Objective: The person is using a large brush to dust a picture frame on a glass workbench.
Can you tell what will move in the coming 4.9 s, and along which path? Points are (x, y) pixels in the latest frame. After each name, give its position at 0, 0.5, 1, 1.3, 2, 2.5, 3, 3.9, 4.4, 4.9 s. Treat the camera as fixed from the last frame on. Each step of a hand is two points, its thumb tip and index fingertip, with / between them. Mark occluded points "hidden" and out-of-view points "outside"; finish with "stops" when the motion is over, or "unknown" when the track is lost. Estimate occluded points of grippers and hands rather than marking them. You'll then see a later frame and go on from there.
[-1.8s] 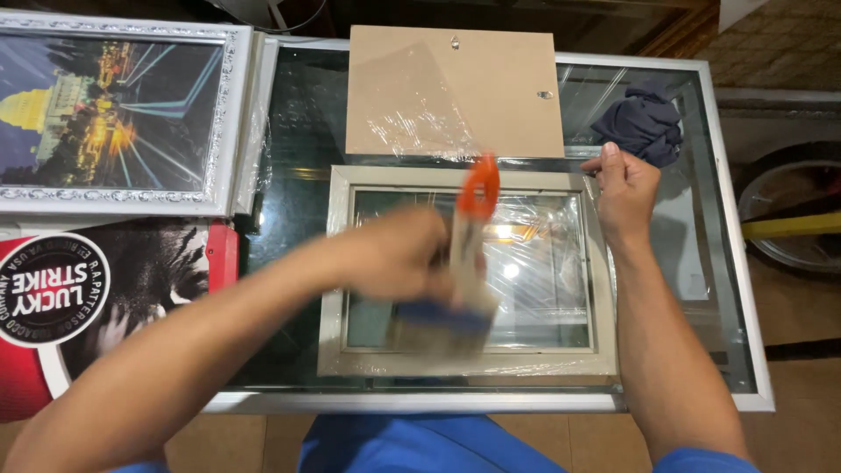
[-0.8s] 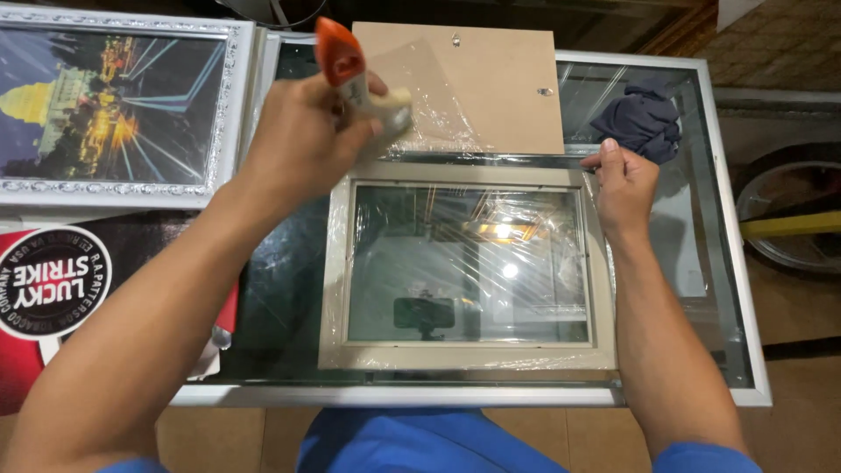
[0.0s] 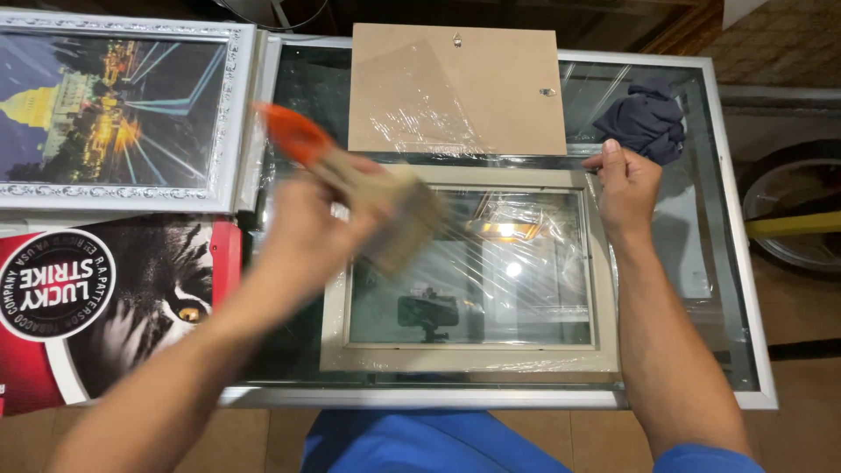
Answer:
wide paintbrush with orange-tipped handle: (361, 191) (438, 262) (414, 227) (531, 237) (382, 217) (457, 196) (365, 282) (424, 150) (451, 241) (476, 275)
left hand: (388, 211)/(383, 172) (448, 283)/(432, 269) (429, 241)/(424, 200) (540, 254)/(541, 223) (406, 232)/(390, 197) (470, 206)/(467, 177) (366, 284)/(382, 265) (440, 170)/(434, 157) (462, 251)/(461, 241) (486, 287)/(485, 272)

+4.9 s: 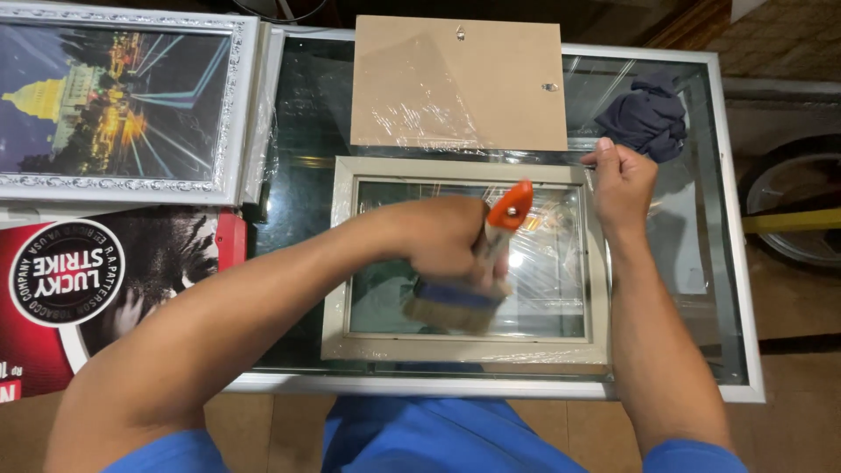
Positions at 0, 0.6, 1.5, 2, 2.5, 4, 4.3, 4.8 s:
wide paintbrush with orange-tipped handle: (476, 269) (490, 268) (517, 118) (531, 105) (566, 131) (592, 168) (447, 174) (382, 194)
left hand: (486, 282)/(485, 267) (504, 285)/(498, 261) (538, 143)/(531, 141) (531, 127)/(545, 125) (556, 164)/(565, 153) (598, 190)/(601, 177) (455, 165)/(454, 152) (393, 209)/(377, 172)
right hand: (605, 144)/(583, 162) (603, 144)/(581, 161) (599, 143)/(579, 161) (600, 142)/(581, 163) (598, 140)/(578, 160) (625, 137)/(591, 166) (616, 136)/(581, 153) (458, 233)/(466, 163)

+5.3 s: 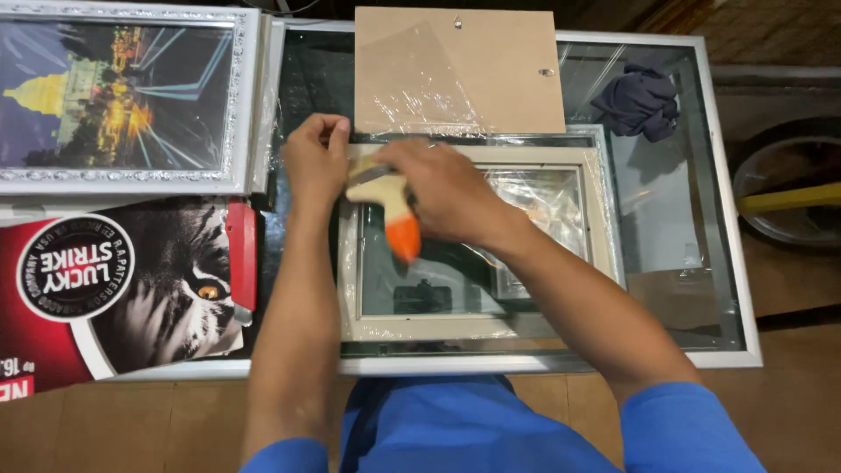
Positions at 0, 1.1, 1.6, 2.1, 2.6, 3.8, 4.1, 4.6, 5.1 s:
wide paintbrush with orange-tipped handle: (388, 197) (498, 316) (528, 242) (585, 186) (630, 234) (535, 273) (518, 215) (423, 333) (423, 365)
left hand: (344, 116)/(345, 122) (377, 148)/(368, 144) (390, 162)/(373, 144) (393, 160)/(373, 148) (395, 161)/(372, 148) (389, 153)/(374, 142) (379, 139)/(369, 129) stops
right hand: (379, 205)/(381, 162) (494, 335)/(462, 323) (514, 255)/(496, 236) (560, 201)/(554, 170) (596, 261)/(573, 235) (514, 293)/(487, 278) (485, 223)/(474, 192) (412, 341)/(394, 325) (435, 366)/(387, 348)

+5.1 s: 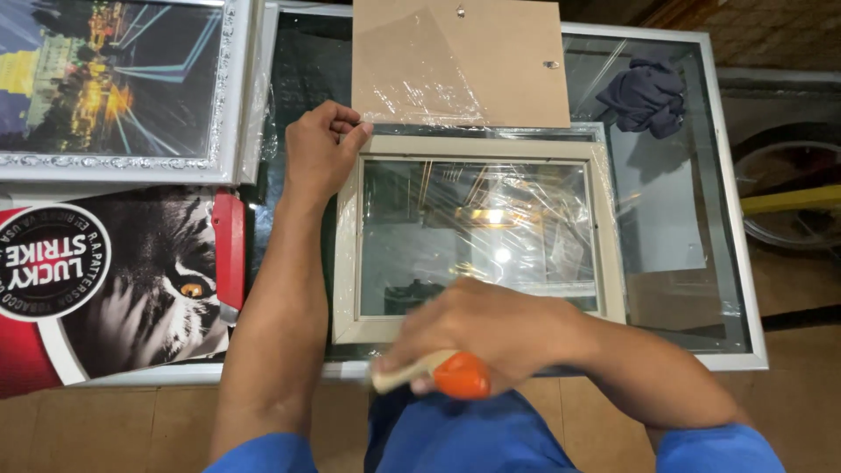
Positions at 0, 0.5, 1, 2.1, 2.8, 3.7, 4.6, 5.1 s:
wide paintbrush with orange-tipped handle: (423, 371) (492, 292) (599, 205) (713, 248) (609, 216) (670, 167) (620, 171) (620, 172)
left hand: (364, 131)/(357, 123) (363, 131)/(357, 125) (360, 129)/(356, 126) (373, 138)/(367, 137) (366, 137)/(363, 133) (385, 151)/(368, 135) (387, 149)/(368, 131) (381, 145)/(367, 132)
right hand: (435, 371)/(385, 353) (469, 278)/(446, 262) (578, 216)/(561, 194) (686, 240)/(683, 227) (584, 229)/(577, 193) (643, 172)/(635, 145) (625, 162)/(607, 144) (624, 163)/(607, 144)

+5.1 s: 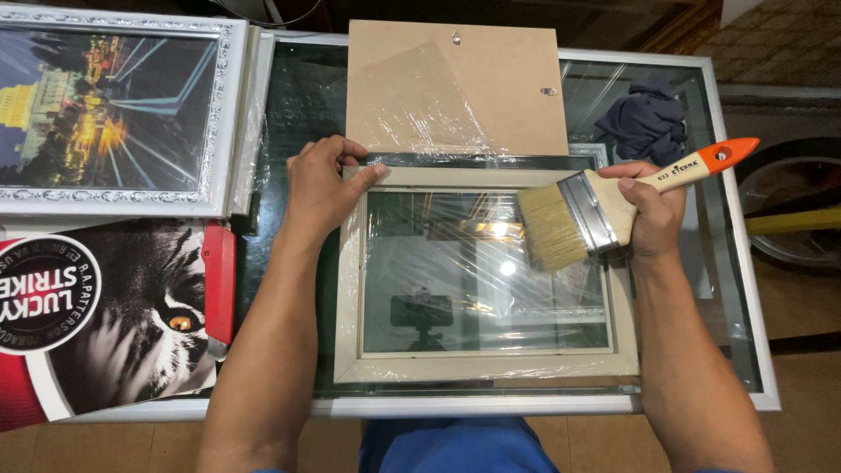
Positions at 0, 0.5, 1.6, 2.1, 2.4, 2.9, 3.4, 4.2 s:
wide paintbrush with orange-tipped handle: (620, 198) (561, 218) (445, 222) (475, 390) (502, 193) (491, 271) (513, 407) (510, 306)
left hand: (378, 173)/(364, 159) (368, 165)/(361, 158) (369, 162)/(362, 156) (361, 162)/(358, 157) (359, 163)/(356, 158) stops
right hand: (623, 190)/(607, 170) (550, 236)/(544, 200) (438, 244)/(449, 236) (495, 399)/(481, 383) (500, 211)/(493, 193) (506, 299)/(492, 281) (526, 403)/(525, 401) (531, 318)/(511, 311)

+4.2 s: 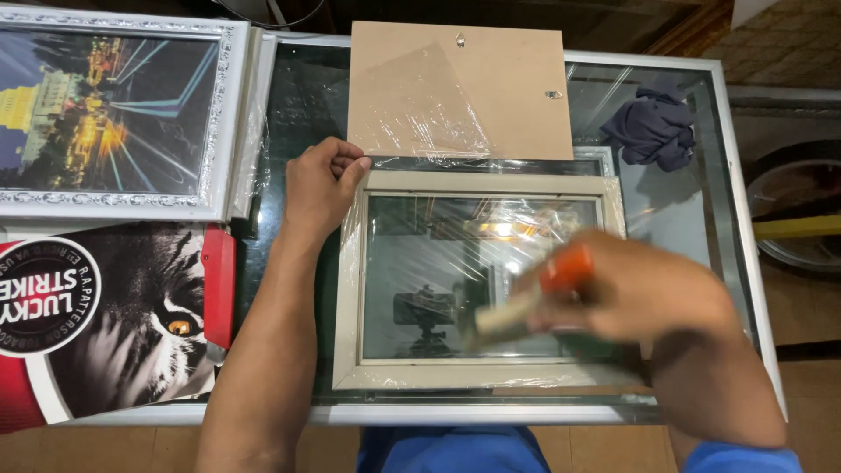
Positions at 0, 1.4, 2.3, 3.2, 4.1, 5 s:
wide paintbrush with orange-tipped handle: (519, 309) (497, 326) (416, 277) (645, 225) (649, 213) (670, 191)
right hand: (541, 322)/(520, 313) (507, 344)/(485, 335) (435, 324)/(412, 284) (641, 219)/(645, 230) (656, 206)/(648, 214) (663, 182)/(662, 182)

